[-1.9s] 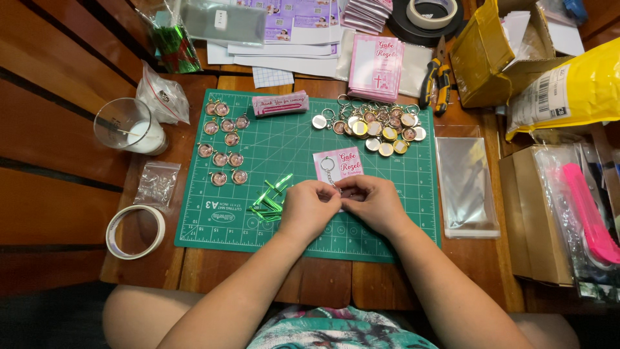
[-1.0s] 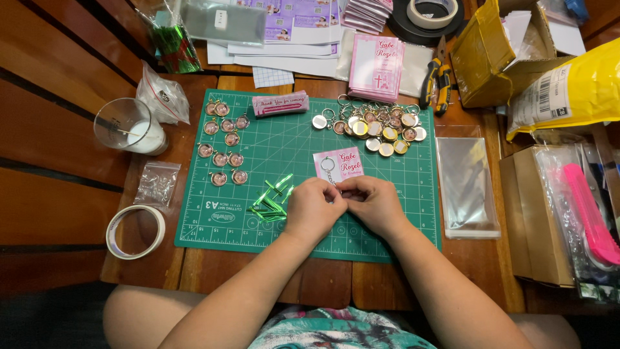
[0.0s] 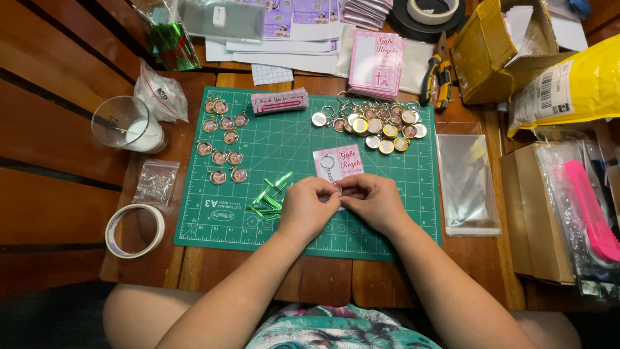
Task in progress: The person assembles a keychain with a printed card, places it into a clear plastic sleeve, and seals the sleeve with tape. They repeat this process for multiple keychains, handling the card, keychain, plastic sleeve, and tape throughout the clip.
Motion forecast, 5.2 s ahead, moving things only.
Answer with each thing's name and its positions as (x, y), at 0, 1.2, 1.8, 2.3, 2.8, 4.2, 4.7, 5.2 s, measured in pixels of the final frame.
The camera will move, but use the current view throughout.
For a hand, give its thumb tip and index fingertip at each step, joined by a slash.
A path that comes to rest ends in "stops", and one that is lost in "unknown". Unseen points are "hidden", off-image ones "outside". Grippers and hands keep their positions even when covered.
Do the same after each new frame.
left hand: (336, 195)/(336, 194) (335, 193)/(336, 191) (335, 193)/(336, 191) (336, 195)/(336, 197) (336, 195)/(336, 198) (321, 186)/(322, 188) (335, 197)/(335, 197) (342, 128)/(335, 134)

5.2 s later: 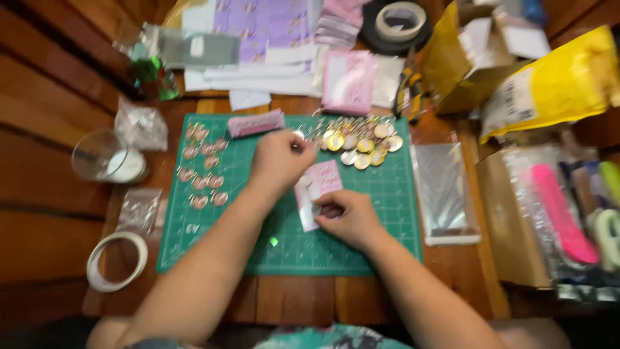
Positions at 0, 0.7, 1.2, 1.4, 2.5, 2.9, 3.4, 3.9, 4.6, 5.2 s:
stack of pink printed cards: (349, 82) (349, 82) (349, 82) (346, 81) outside (318, 25) (337, 71) stops
left hand: (313, 147)/(307, 153) (464, 33)/(478, 39) (334, 45)/(320, 46) (332, 77)/(317, 74) (315, 5)/(312, 12) (313, 33)/(306, 38) (332, 78)/(312, 79) (326, 100)/(316, 98) (299, 179)/(293, 177) (295, 196)/(291, 185)
right hand: (317, 219)/(318, 202) (327, 218)/(343, 213) (317, 219)/(316, 204) (317, 220)/(315, 206) (318, 218)/(316, 204) (318, 218)/(316, 203) (317, 218)/(315, 203) (316, 217)/(315, 202) (325, 213)/(324, 193) (325, 212)/(327, 192)

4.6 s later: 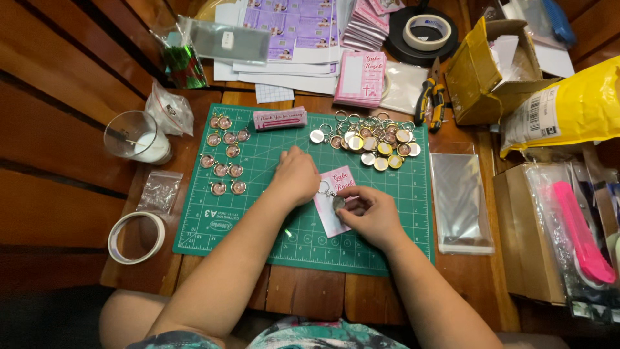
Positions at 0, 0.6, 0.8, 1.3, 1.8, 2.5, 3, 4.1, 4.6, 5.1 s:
pink printed card: (337, 201) (339, 203) (342, 202) (337, 181) (337, 181) (344, 189) (349, 191) (352, 189) (353, 190) (343, 173)
round photo keychain: (332, 196) (335, 196) (338, 195) (333, 185) (329, 183) (335, 191) (341, 196) (342, 191) (343, 189) (332, 176)
left hand: (317, 177)/(312, 174) (313, 193)/(310, 182) (318, 193)/(318, 179) (312, 166)/(318, 176) (322, 168)/(331, 173) (330, 171)/(340, 180) (335, 174)/(344, 183) (337, 183)/(343, 184) (335, 211)/(349, 188) (337, 195)/(338, 167)
right hand: (341, 213)/(342, 193) (341, 212)/(344, 192) (345, 210)/(348, 190) (344, 207)/(344, 190) (339, 207)/(330, 198) (340, 216)/(337, 205) (343, 222)/(341, 198) (342, 217)/(343, 206) (344, 215)/(344, 209) (356, 196)/(379, 162)

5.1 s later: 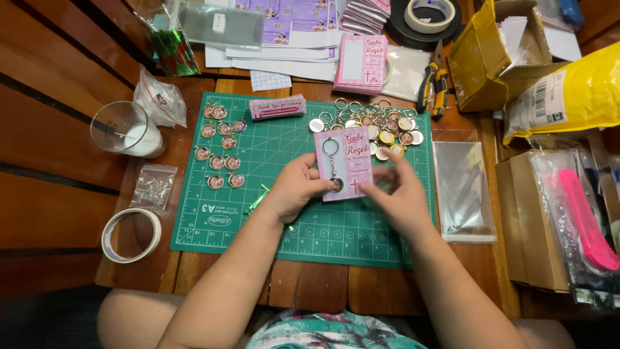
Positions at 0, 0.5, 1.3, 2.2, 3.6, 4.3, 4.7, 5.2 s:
pink printed card: (344, 164) (361, 160) (369, 150) (381, 143) (395, 135) (383, 176) (359, 181) (357, 187)
round photo keychain: (333, 167) (348, 158) (355, 151) (366, 151) (388, 144) (366, 174) (353, 192) (352, 194)
clear plastic sleeve: (462, 184) (462, 184) (462, 184) (462, 184) (459, 180) (519, 101) (401, 133) (360, 165)
left hand: (339, 187)/(339, 157) (351, 179)/(348, 162) (362, 165)/(355, 157) (359, 120)/(358, 120) (458, 120)/(455, 120) (499, 86)/(518, 59) (339, 126)/(337, 121) (310, 161)/(303, 149)
right hand: (358, 188)/(381, 151) (352, 185)/(361, 178) (356, 175)/(368, 166) (363, 169)/(367, 159) (408, 167)/(419, 158) (360, 185)/(375, 156) (358, 202)/(393, 156) (393, 172)/(399, 149)

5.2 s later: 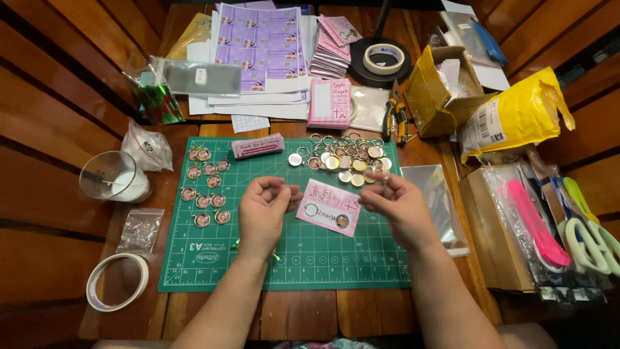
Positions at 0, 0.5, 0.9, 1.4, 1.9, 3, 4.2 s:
pink printed card: (329, 207) (329, 207) (329, 207) (329, 207) (330, 206) (331, 208) (357, 184)
round photo keychain: (326, 215) (326, 215) (326, 215) (326, 215) (326, 215) (323, 216) (348, 196)
clear plastic sleeve: (334, 191) (344, 200) (341, 202) (325, 211) (289, 220) (285, 214) (300, 217)
left hand: (290, 191)/(282, 181) (331, 202)/(331, 198) (331, 200)/(329, 207) (333, 198)/(330, 194) (288, 186)/(284, 185) (288, 188)/(284, 195) (304, 189)/(298, 192)
right hand: (365, 194)/(368, 174) (353, 192)/(355, 188) (361, 180)/(360, 180) (354, 187)/(352, 200) (354, 215)/(360, 193) (351, 223)/(357, 196) (381, 188)/(382, 172)

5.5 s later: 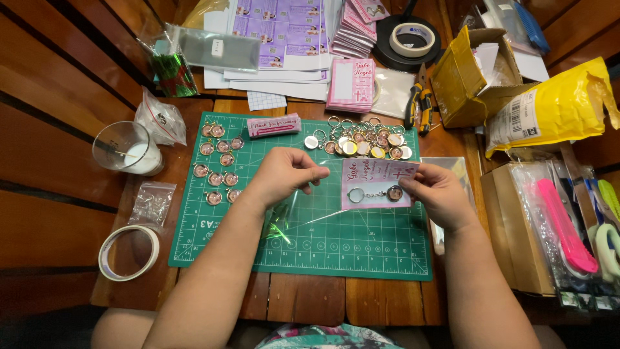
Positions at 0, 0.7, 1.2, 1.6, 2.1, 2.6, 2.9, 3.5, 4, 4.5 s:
pink printed card: (379, 184) (373, 177) (368, 181) (362, 181) (362, 181) (356, 183) (356, 184) (356, 183) (358, 184) (362, 171)
round photo keychain: (375, 195) (373, 188) (368, 191) (363, 193) (363, 192) (358, 195) (357, 195) (355, 194) (357, 196) (365, 181)
clear plastic sleeve: (305, 204) (302, 196) (301, 198) (300, 198) (299, 199) (301, 200) (304, 200) (318, 198) (323, 202) (336, 196)
left hand: (327, 173)/(319, 174) (322, 176)/(319, 170) (322, 183)/(324, 172) (324, 185)/(326, 168) (320, 206)/(332, 183) (323, 206)/(328, 186) (339, 187)/(337, 161) (344, 169)/(348, 162) (354, 172)/(354, 169) (364, 148)/(363, 145)
right hand: (400, 181)/(401, 166) (394, 173)/(394, 155) (388, 175)/(387, 158) (383, 175)/(382, 159) (382, 174)/(382, 156) (379, 176)/(377, 159) (377, 175)/(375, 158) (373, 176)/(371, 157) (377, 176)/(374, 157) (390, 159)/(388, 144)

